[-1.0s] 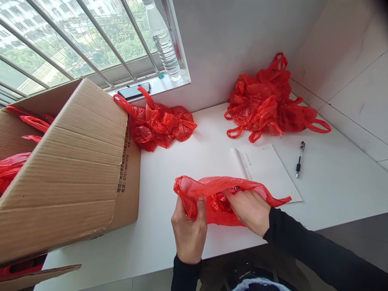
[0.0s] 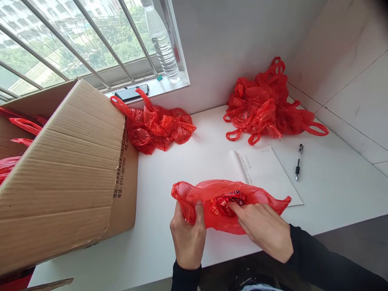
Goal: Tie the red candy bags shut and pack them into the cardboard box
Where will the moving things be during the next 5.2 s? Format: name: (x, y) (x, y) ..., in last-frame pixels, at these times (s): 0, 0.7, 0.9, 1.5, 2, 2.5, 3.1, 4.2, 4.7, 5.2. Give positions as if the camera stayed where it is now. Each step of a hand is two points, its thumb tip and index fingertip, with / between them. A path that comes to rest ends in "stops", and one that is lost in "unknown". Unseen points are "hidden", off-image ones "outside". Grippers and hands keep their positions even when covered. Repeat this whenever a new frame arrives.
red plastic candy bag: (224, 207) (225, 205) (227, 207) (226, 205) (223, 204) (228, 205) (225, 208) (231, 209) (246, 243) (232, 247)
left hand: (201, 199)/(198, 199) (199, 200)/(199, 203) (196, 201)/(194, 205) (203, 198)/(189, 185) (202, 198)/(194, 189) (200, 199)/(189, 188) (206, 199)/(204, 201) (183, 206)/(181, 207) (151, 245)/(170, 229) (246, 245)/(228, 214)
right hand: (246, 215)/(233, 208) (248, 212)/(233, 205) (253, 213)/(234, 204) (242, 203)/(233, 200) (235, 217)/(218, 209) (248, 213)/(238, 207) (234, 202)/(230, 204) (282, 194)/(272, 191) (324, 206)/(312, 179) outside/(212, 287)

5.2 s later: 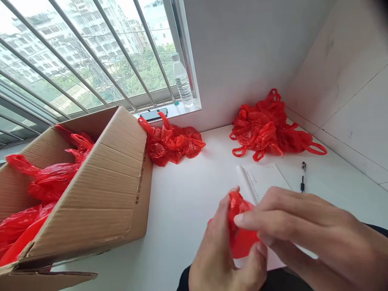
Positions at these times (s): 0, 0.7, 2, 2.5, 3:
red plastic candy bag: (241, 229) (237, 218) (243, 219) (236, 217) (229, 217)
left hand: (252, 234)/(237, 212) (223, 195)/(238, 196) (227, 206)/(234, 197) (202, 226)/(209, 209) (236, 230)/(234, 207)
right hand: (259, 250)/(230, 238) (251, 200)/(253, 209) (238, 202)/(230, 203) (261, 194)/(261, 200) (237, 220)/(231, 215)

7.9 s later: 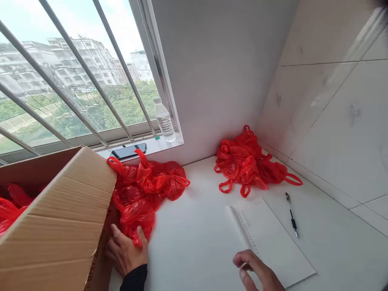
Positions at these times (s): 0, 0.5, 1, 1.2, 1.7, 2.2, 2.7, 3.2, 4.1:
red plastic candy bag: hidden (239, 158) (245, 150) (247, 167) (233, 290) outside outside outside outside
right hand: (246, 257)/(238, 253) (236, 150)/(238, 146) (260, 135)/(260, 134) (271, 161)/(271, 159) outside/(262, 277) outside outside outside/(290, 290) outside

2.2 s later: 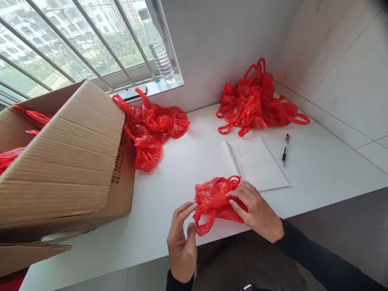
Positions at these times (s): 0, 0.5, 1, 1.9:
red plastic candy bag: (218, 200) (223, 214) (223, 215) (223, 224)
left hand: (194, 221)/(198, 205) (190, 207)/(188, 198) (191, 205)/(191, 199) (208, 220)/(195, 201)
right hand: (233, 201)/(227, 198) (251, 195)/(248, 189) (249, 190)/(247, 182) (238, 201)/(225, 183)

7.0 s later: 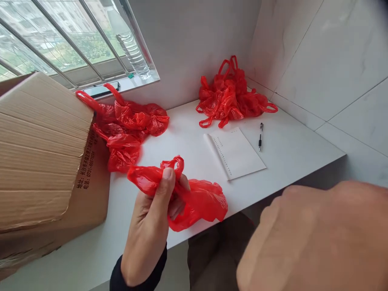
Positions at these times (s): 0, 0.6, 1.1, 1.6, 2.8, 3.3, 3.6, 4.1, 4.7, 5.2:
red plastic candy bag: (194, 200) (195, 200) (198, 206) (193, 209) (196, 198) (199, 186) (200, 184) (201, 187) (197, 186) (195, 188)
left hand: (169, 172)/(178, 187) (173, 172)/(183, 187) (177, 176)/(187, 198) (182, 193)/(179, 199) (162, 182)/(165, 172) unknown

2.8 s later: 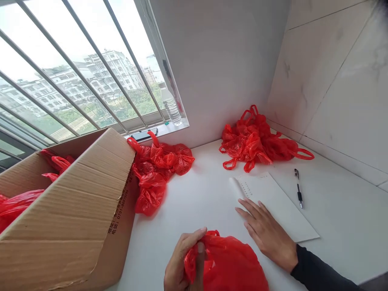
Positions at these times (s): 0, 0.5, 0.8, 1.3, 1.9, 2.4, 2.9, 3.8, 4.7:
red plastic candy bag: (230, 264) (234, 245) (236, 243) (238, 249) (229, 242) (225, 242) (232, 259) (219, 244) (145, 201)
right hand: (248, 224)/(234, 210) (242, 211)/(233, 204) (241, 207)/(232, 203) (228, 213)/(226, 221) (230, 228)/(228, 227) (237, 239)/(238, 240) (256, 224)/(253, 237) unknown

